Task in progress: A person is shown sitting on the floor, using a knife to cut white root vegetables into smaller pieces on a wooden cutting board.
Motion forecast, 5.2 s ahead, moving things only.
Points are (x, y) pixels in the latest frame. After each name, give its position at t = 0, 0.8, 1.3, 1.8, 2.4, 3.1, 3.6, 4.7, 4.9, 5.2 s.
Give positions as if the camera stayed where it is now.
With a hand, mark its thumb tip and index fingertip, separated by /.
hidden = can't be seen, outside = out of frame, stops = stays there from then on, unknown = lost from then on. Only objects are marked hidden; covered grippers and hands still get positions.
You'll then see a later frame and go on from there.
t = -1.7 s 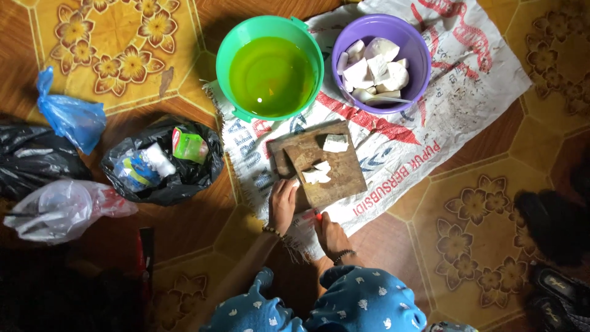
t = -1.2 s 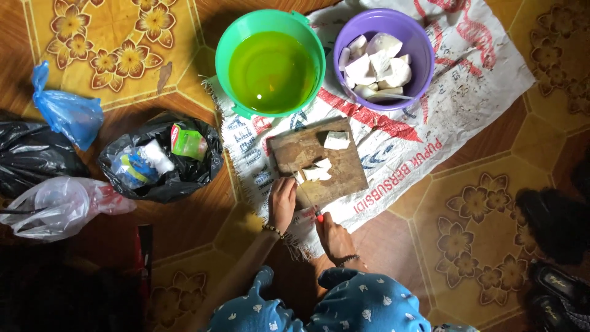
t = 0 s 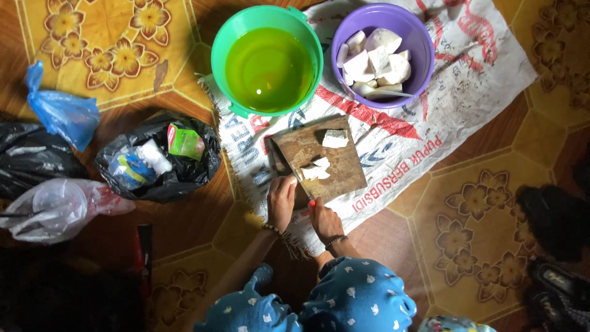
knife with red handle: (298, 180) (305, 191) (305, 189) (306, 192) (301, 185) (305, 190) (306, 191) (302, 185) (303, 183) (305, 194)
right hand: (308, 207)/(315, 209) (314, 215)/(320, 221) (311, 214)/(317, 216) (314, 219)/(321, 224) (310, 211)/(317, 215) (311, 216)/(319, 221) (313, 218)/(321, 224) (315, 209)/(322, 209) (316, 211)/(324, 213) (316, 220)/(323, 220)

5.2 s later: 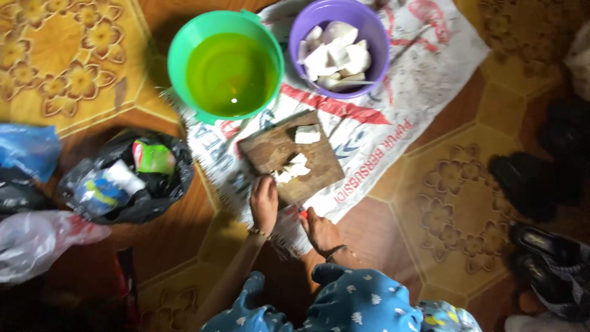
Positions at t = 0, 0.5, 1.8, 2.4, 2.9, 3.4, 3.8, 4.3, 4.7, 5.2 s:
knife with red handle: (286, 194) (285, 188) (279, 183) (278, 177) (281, 186) (288, 183) (302, 176) (349, 178) stops
handful of white root slices: (295, 168) (295, 168) (295, 168) (295, 168) (295, 168) (295, 168) (295, 168) (301, 160) (307, 156) (298, 148)
left hand: (274, 182)/(276, 178) (275, 181)/(277, 179) (276, 182)/(277, 180) (272, 185)/(271, 179) (271, 180)/(271, 176) (265, 178)/(265, 174) (284, 178)/(283, 170) (287, 169)/(286, 167) (313, 168)/(310, 144) (299, 147)/(296, 138)
right hand: (299, 218)/(307, 217) (299, 216)/(307, 219) (291, 208)/(298, 211) (295, 199)/(303, 202) (293, 211)/(302, 214) (297, 210)/(300, 219) (311, 199)/(315, 204) (352, 209)/(347, 220) (348, 212)/(344, 222) (350, 213)/(343, 224)

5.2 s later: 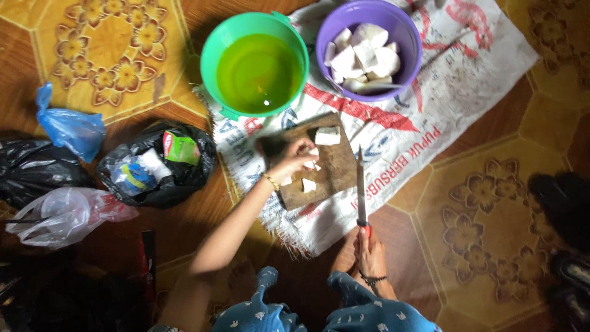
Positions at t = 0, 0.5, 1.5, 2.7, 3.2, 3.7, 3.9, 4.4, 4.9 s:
knife with red handle: (361, 196) (355, 194) (350, 200) (351, 199) (353, 200) (352, 200) (350, 199) (327, 202) (311, 199)
white root vegetable chunk: (285, 180) (285, 180) (285, 180) (285, 180) (285, 180) (285, 180) (285, 180) (285, 180) (296, 175)
handful of white root slices: (312, 159) (241, 74) stops
small white root slice: (309, 185) (309, 185) (309, 185) (318, 168) (323, 161) (252, 93) hidden hidden hidden
left hand: (317, 158)/(315, 148) (242, 74)/(244, 64) (237, 66)/(243, 50) (312, 162)/(319, 159) (317, 157)/(317, 158) (253, 91)/(252, 84) (249, 81)/(246, 90) (286, 190)/(285, 175) (295, 180)/(295, 177)
right hand: (363, 229)/(355, 241) (359, 229)/(352, 244) (353, 232)/(349, 239) (355, 232)/(350, 248) (357, 233)/(352, 244) (356, 234)/(351, 243) (355, 233)/(350, 241) (335, 229)/(336, 234) (317, 225)/(326, 231)

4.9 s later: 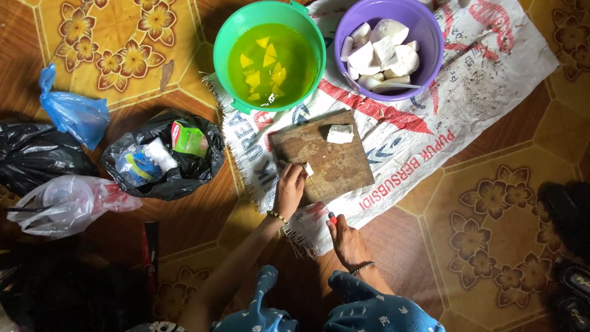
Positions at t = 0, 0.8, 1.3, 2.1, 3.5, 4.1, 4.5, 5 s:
knife with red handle: (320, 195) (315, 189) (311, 178) (313, 187) (313, 189) (314, 188) (309, 183) (309, 177)
right hand: (326, 222)/(333, 228) (322, 216)/(328, 222) (319, 204)/(326, 211) (319, 213)/(325, 219) (318, 216)/(326, 223) (316, 215)/(324, 222) (315, 209)/(320, 216) (316, 202)/(321, 207)

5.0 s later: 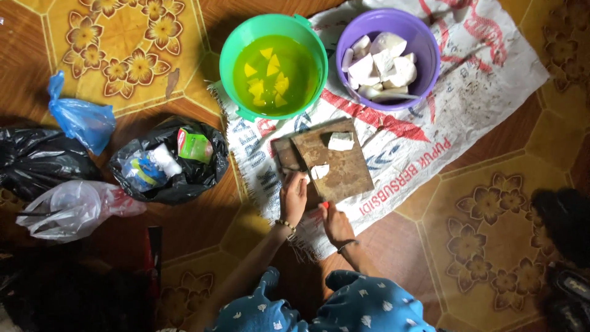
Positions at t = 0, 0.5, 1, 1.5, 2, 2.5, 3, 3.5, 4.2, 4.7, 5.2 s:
knife with red handle: (311, 180) (312, 192) (310, 186) (310, 179) (311, 188) (310, 185) (307, 176) (326, 179) (312, 192) stops
right hand: (318, 204)/(323, 209) (318, 216)/(326, 223) (316, 211)/(323, 214) (316, 203)/(323, 210) (320, 211)/(326, 220) (316, 210)/(325, 215) (314, 201)/(321, 206) (331, 203)/(334, 213) (321, 220)/(329, 227) stops

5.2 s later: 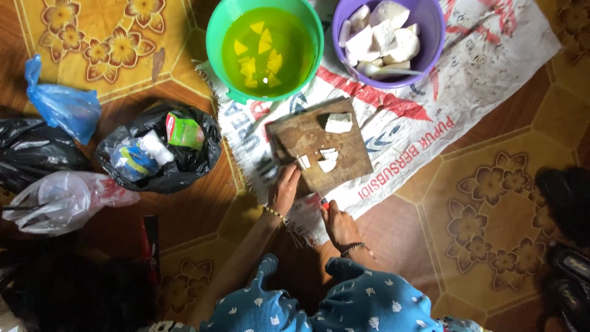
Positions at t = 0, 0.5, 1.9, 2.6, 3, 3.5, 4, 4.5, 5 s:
left hand: (300, 172)/(300, 170) (302, 172)/(302, 169) (305, 171)/(296, 158) (295, 174)/(291, 170) (299, 163)/(300, 156) (300, 160)/(300, 158) (300, 158)/(299, 153) stops

